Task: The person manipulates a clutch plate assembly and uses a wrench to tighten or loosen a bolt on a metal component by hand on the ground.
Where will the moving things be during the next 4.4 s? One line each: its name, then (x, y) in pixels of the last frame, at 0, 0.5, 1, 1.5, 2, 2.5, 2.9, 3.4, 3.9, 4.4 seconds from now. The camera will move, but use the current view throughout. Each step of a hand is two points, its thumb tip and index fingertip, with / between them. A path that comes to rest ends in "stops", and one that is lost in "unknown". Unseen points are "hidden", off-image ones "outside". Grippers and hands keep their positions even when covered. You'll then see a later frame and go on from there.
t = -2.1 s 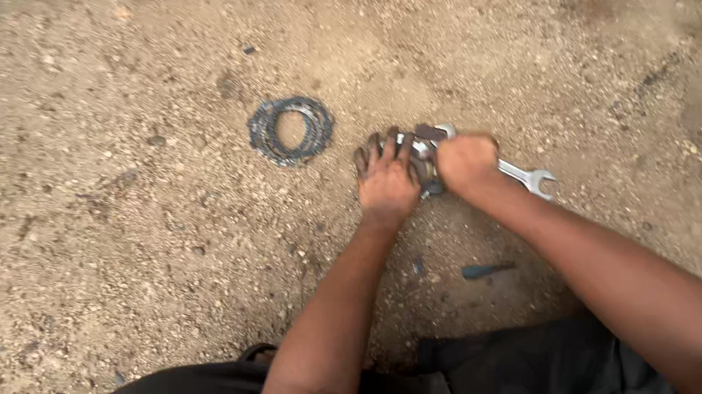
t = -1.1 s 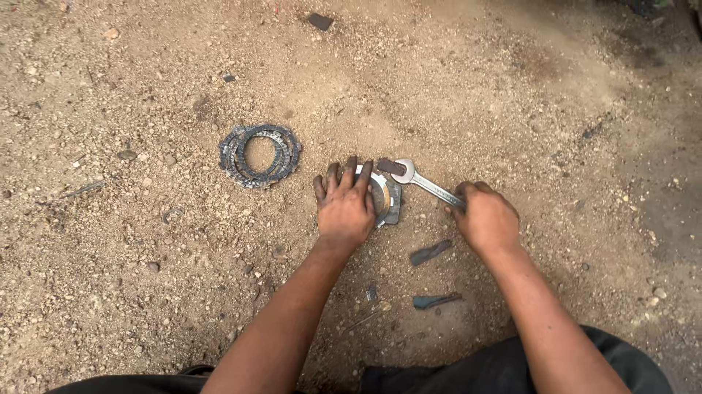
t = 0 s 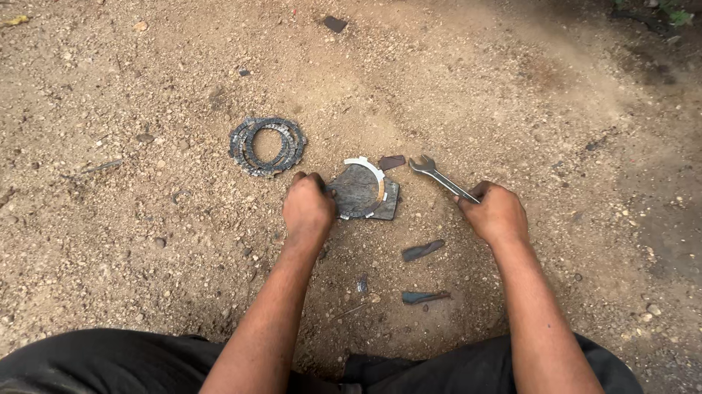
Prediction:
silver open-ended wrench: (457, 189) (440, 203) (440, 203) (440, 203) (440, 203) (436, 198) (435, 196) (435, 181) (431, 185) (429, 178)
left hand: (336, 195)/(324, 194) (374, 202)/(361, 159) (372, 206)/(359, 157) (374, 205)/(356, 154) (373, 201)/(354, 153) (375, 201)/(359, 156) (377, 199)/(359, 153) (372, 207)/(361, 155) (362, 216)/(379, 151) (360, 218)/(357, 149)
right hand: (458, 204)/(470, 203) (371, 172)/(397, 132) (368, 196)/(405, 144) (488, 253)/(491, 200) (665, 268)/(688, 217) (445, 214)/(455, 204) (440, 218)/(447, 209) (430, 188)/(432, 186) (415, 186)/(432, 182) (408, 184)/(428, 189)

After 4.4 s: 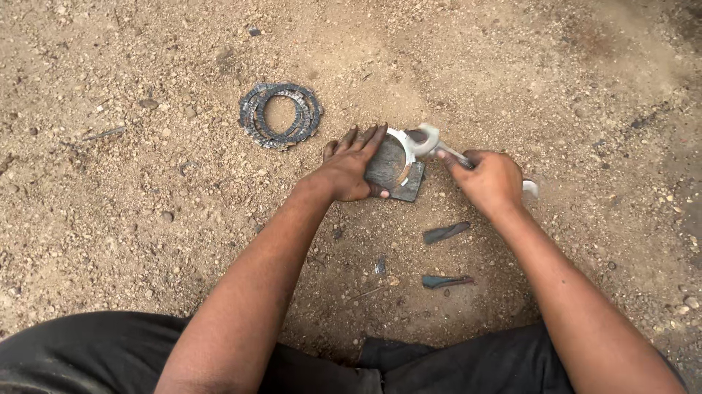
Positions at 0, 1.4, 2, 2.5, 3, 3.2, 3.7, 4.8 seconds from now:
silver open-ended wrench: (465, 161) (462, 176) (460, 177) (461, 177) (455, 177) (455, 182) (455, 183) (476, 156)
right hand: (439, 166)/(460, 171) (437, 170)/(457, 191) (438, 171)/(460, 192) (437, 170)/(454, 184) (433, 169)/(447, 183) (433, 175)/(450, 184) (434, 172)/(452, 184) (467, 154)/(461, 162)

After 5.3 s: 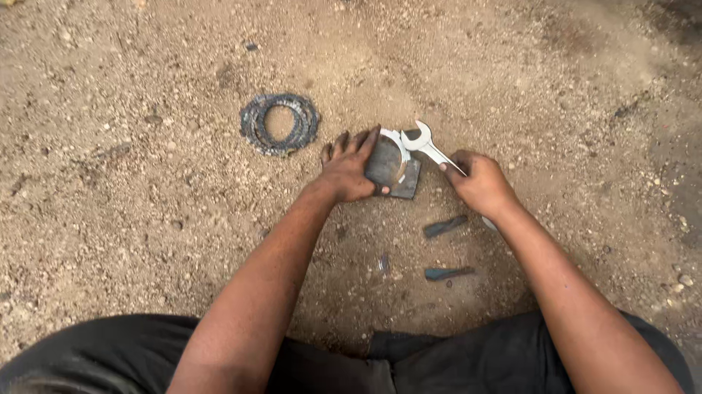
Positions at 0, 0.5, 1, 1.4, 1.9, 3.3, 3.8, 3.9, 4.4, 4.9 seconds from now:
silver open-ended wrench: (454, 167) (452, 176) (446, 157) (453, 167) (451, 153) (446, 174) (457, 160) (443, 189) (501, 202) (501, 202)
left hand: (391, 200)/(377, 126) (392, 194)/(376, 120) (392, 195)/(375, 122) (391, 196)/(377, 123) (397, 192)/(378, 119) (401, 194)/(375, 120) (398, 187)/(371, 117) (399, 186)/(372, 119) (391, 199)/(385, 127) (377, 206)/(382, 138)
right hand: (441, 167)/(445, 168) (433, 179)/(445, 178) (443, 168)/(441, 166) (440, 161)/(445, 164) (440, 153)/(440, 163) (441, 160)/(445, 173) (446, 160)/(444, 170) (436, 180)/(438, 191) (496, 188)/(497, 179) (462, 229)/(453, 207)

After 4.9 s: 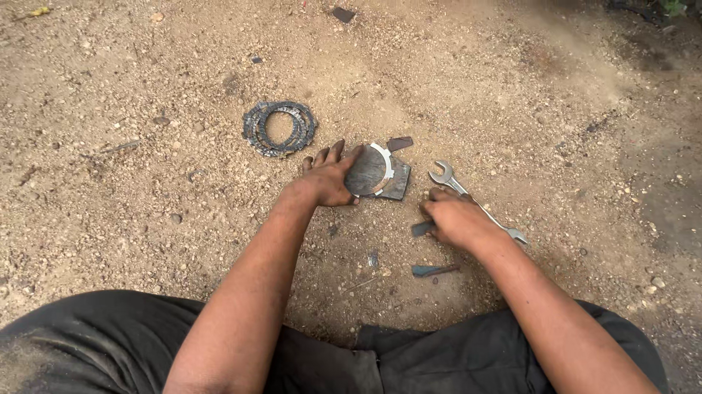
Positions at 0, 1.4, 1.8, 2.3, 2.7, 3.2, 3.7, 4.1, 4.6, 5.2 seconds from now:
silver clutch plate ring: (365, 172) (355, 153) stops
dark folded sandpaper strip: (424, 228) (382, 173) (372, 191) (376, 195) (382, 178) (381, 181) (377, 183) (375, 184) (376, 177) (380, 173)
left hand: (356, 207)/(362, 147) (364, 165)/(372, 139) (369, 169)/(370, 136) (366, 164)/(372, 135) (370, 167)/(370, 141) (369, 164)/(369, 137) (364, 162)/(369, 136) (369, 165)/(369, 134) (369, 164)/(369, 135) (365, 160)/(369, 133)
right hand: (433, 231)/(425, 211) (391, 184)/(378, 176) (382, 189)/(373, 186) (389, 193)/(378, 187) (389, 195)/(382, 190) (390, 202)/(383, 198) (387, 193)/(380, 185) (375, 191)/(374, 189) (378, 185)/(371, 177) (383, 190)/(380, 185)

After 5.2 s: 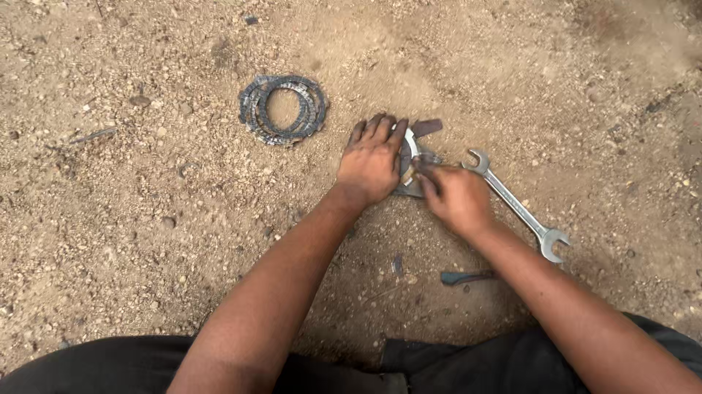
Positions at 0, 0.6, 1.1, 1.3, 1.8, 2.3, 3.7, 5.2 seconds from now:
dark folded sandpaper strip: (418, 170) (405, 188) (405, 193) (420, 170) (420, 168) (424, 164) (412, 185) (406, 188)
right hand: (420, 187)/(415, 181) (417, 185)/(409, 180) (415, 185)/(403, 176) (421, 186)/(411, 172) (425, 185)/(416, 175) (421, 183)/(413, 173) (423, 196)/(409, 185) (418, 194)/(397, 174)

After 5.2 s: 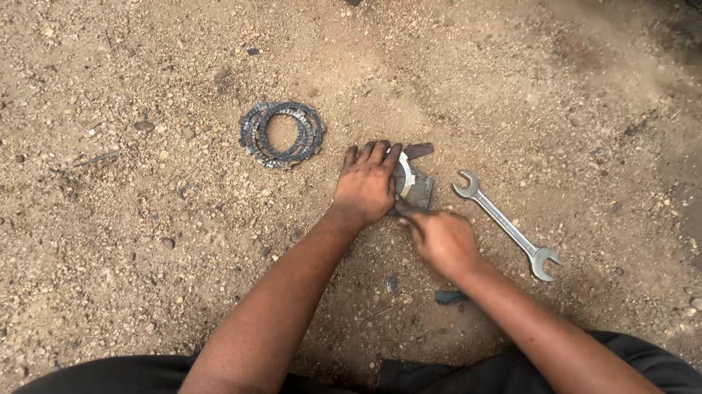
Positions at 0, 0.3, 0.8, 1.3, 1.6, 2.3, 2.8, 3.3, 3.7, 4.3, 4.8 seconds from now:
silver clutch plate ring: (396, 178) (396, 178) (396, 178) (396, 178) (396, 178) (396, 178) (396, 178) (413, 185) (433, 175) (412, 179) (412, 179)
dark folded sandpaper strip: (404, 209) (410, 197) (407, 201) (408, 199) (418, 189) (419, 192) (486, 139) (456, 170) (466, 151) (441, 188) (436, 179)
left hand: (390, 173)/(396, 142) (391, 178)/(398, 145) (392, 178)/(396, 143) (392, 178)/(397, 142) (391, 178)/(398, 144) (394, 178)/(399, 144) (391, 176)/(398, 139) (407, 162)/(408, 141) (451, 204)/(446, 179) (445, 205)/(435, 188) (441, 208)/(426, 198)
right hand: (416, 214)/(395, 195) (426, 211)/(409, 196) (421, 218)/(407, 206) (422, 215)/(405, 202) (429, 210)/(413, 205) (430, 212)/(408, 193) (489, 156)/(486, 125) (453, 180)/(446, 172) (469, 170)/(467, 170) (446, 178)/(440, 185) (436, 185)/(443, 193)

